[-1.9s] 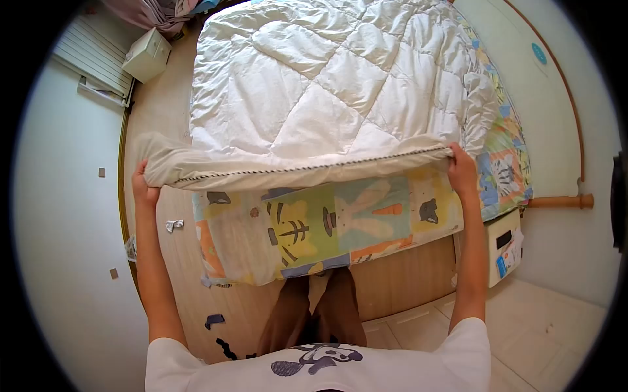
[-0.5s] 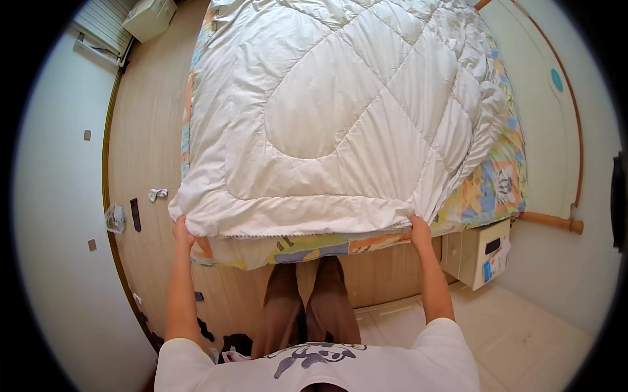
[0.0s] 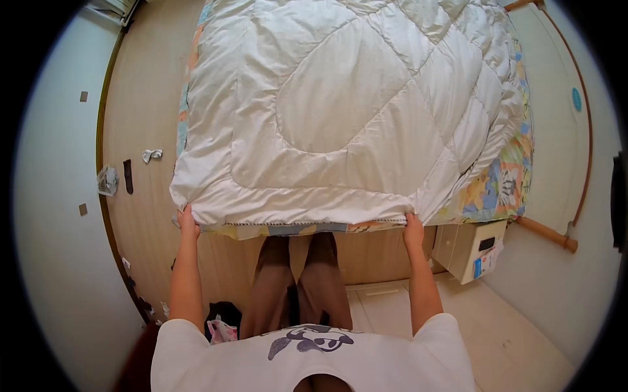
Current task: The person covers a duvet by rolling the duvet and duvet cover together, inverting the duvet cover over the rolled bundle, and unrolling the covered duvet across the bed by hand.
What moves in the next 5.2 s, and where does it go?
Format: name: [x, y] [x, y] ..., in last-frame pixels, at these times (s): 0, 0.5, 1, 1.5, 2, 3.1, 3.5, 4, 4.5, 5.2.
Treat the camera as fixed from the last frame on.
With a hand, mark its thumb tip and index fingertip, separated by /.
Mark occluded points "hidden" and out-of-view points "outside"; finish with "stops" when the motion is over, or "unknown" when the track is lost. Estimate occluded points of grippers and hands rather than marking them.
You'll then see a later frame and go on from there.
white quilted duvet: [339, 98] [336, 121] [361, 127] [439, 113] [446, 115] [515, 121] [525, 120] [522, 125] [527, 133] [522, 132]
left hand: [188, 202]/[185, 198] [173, 207]/[168, 203] [227, 199]/[218, 185] [408, 220]/[407, 197] [416, 219]/[405, 197] [511, 176]/[504, 165] [517, 173]/[516, 171] [505, 197]/[507, 182] [499, 199]/[502, 189] [504, 209]/[504, 208]
right hand: [409, 222]/[407, 217] [404, 219]/[401, 213] [392, 223]/[390, 213] [474, 170]/[484, 167] [469, 211]/[468, 209] [503, 193]/[504, 188] [526, 186]/[527, 182] [527, 181]/[529, 177] [537, 185]/[540, 186] [531, 197]/[528, 196]

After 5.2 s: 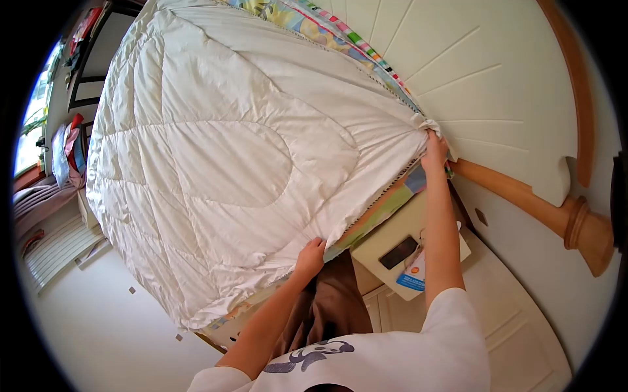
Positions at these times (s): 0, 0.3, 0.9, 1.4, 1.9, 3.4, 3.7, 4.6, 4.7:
white quilted duvet: [216, 147] [230, 152] [247, 157] [243, 150] [221, 142] [194, 150] [188, 148] [169, 174] [169, 174]
duvet cover with animal print and stripes: [329, 39] [329, 39] [329, 39] [398, 95] [353, 57] [316, 106] [303, 105] [268, 111] [246, 88]
left hand: [318, 253]/[324, 245] [325, 259]/[328, 249] [326, 227]/[322, 196] [323, 211]/[320, 202] [397, 130]/[405, 138] [273, 70]/[277, 70] [237, 48]/[245, 47] [239, 143]/[220, 130] [248, 148]/[230, 132]
right hand: [429, 126]/[429, 124] [423, 139]/[432, 139] [422, 150]/[445, 156] [424, 151]/[433, 142] [414, 169]/[420, 142] [353, 189]/[356, 168] [363, 197]/[357, 178] [289, 201]/[288, 191] [255, 156]/[248, 144]

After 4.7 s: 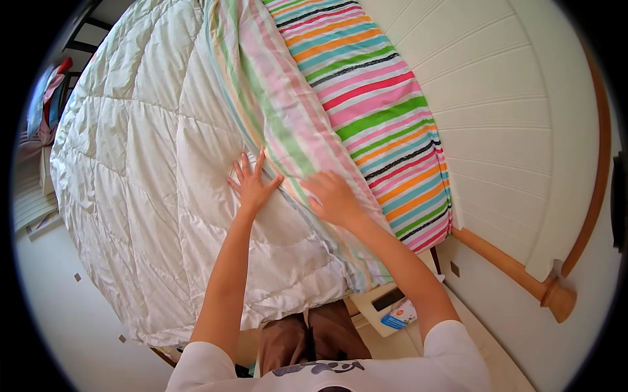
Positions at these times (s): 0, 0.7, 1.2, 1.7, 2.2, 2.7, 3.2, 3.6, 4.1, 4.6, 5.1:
duvet cover with animal print and stripes: [289, 122] [289, 122] [289, 122] [289, 122] [289, 122] [289, 122] [289, 122] [240, 32] [245, 14] [236, 14] [211, 1]
right hand: [310, 200]/[304, 184] [283, 154]/[279, 126] [284, 154]/[281, 126] [286, 150]/[284, 125] [291, 153]/[288, 132] [208, 15]/outside [205, 15]/outside outside outside outside outside

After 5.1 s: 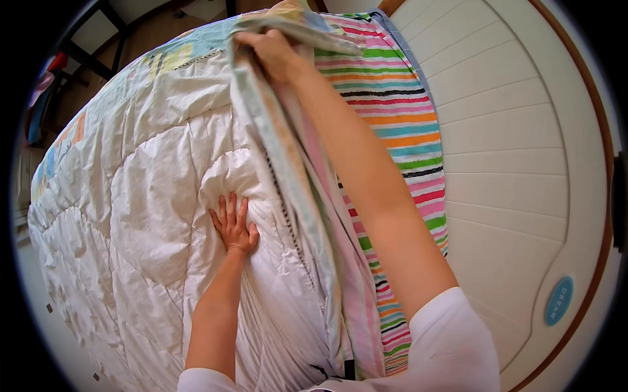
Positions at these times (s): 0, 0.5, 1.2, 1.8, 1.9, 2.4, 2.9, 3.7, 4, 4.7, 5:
white quilted duvet: [172, 216] [172, 216] [172, 216] [172, 216] [172, 216] [172, 216] [172, 216] [172, 216] [192, 350] [162, 357] [165, 374]
duvet cover with animal print and stripes: [319, 211] [302, 193] [311, 241] [311, 241] [311, 241] [311, 241] [311, 241] [311, 241] [337, 271] [269, 277] [266, 293]
left hand: [251, 225]/[244, 199] [251, 225]/[243, 204] [251, 223]/[243, 203] [252, 223]/[242, 202] [252, 223]/[243, 202] [252, 225]/[246, 206] [275, 302]/[266, 296] [262, 351]/[256, 344] [261, 351]/[255, 343] [237, 337]/[240, 327] [239, 363]/[238, 352]
right hand: [242, 41]/[240, 43] [292, 26]/[293, 26] [299, 285]/[303, 268] [311, 333]/[309, 322] [315, 324]/[317, 313] [312, 317]/[315, 304] [313, 318]/[317, 305] [347, 339]/[367, 333] [352, 350]/[369, 332] [261, 380]/[252, 372] [279, 391]/[277, 385]

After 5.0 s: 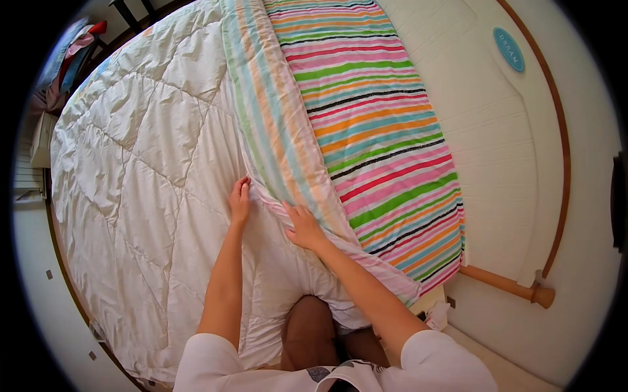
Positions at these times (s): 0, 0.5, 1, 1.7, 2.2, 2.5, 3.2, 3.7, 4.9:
white quilted duvet: [157, 181] [189, 228] [254, 285] [290, 332] [239, 323] [217, 313] [175, 321] [150, 305] [177, 335]
duvet cover with animal print and stripes: [280, 142] [305, 194] [319, 236] [333, 266] [307, 251] [309, 233] [279, 225] [250, 236] [262, 277]
left hand: [244, 184]/[246, 177] [301, 300]/[288, 275] [292, 300]/[285, 271] [304, 315]/[296, 305] [330, 330]/[309, 323] [343, 333]/[325, 328] [286, 335]/[294, 331] [255, 339]/[268, 337] [300, 361]/[281, 358]
right hand: [288, 231]/[285, 202] [374, 289]/[381, 269] [369, 284]/[379, 264] [366, 330]/[370, 313] [363, 321]/[378, 303] [363, 318]/[372, 297] [296, 358]/[294, 355] [272, 359]/[263, 353] [306, 329]/[311, 314]

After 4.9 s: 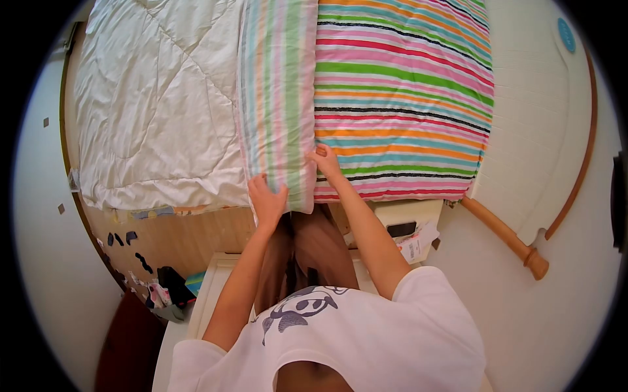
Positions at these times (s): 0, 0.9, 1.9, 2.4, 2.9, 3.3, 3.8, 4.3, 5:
white quilted duvet: [162, 108] [120, 109] [118, 143] [110, 133] [110, 129] [88, 133] [86, 142] [85, 154] [88, 155]
duvet cover with animal print and stripes: [278, 98] [198, 60] [194, 111] [188, 114] [184, 103] [124, 97] [113, 120] [117, 128] [126, 132]
left hand: [284, 186]/[264, 174] [220, 190]/[226, 185] [192, 188]/[194, 180] [224, 207]/[204, 189] [207, 195]/[202, 192] [150, 206]/[149, 201] [121, 206]/[119, 203] [137, 204]/[129, 190] [147, 198]/[130, 188]
right hand: [306, 153]/[316, 145] [175, 113]/[175, 85] [208, 174]/[223, 163] [211, 187]/[219, 187] [195, 144]/[230, 127] [124, 140]/[123, 119] [113, 169]/[109, 150] [127, 179]/[128, 160] [138, 176]/[156, 153]

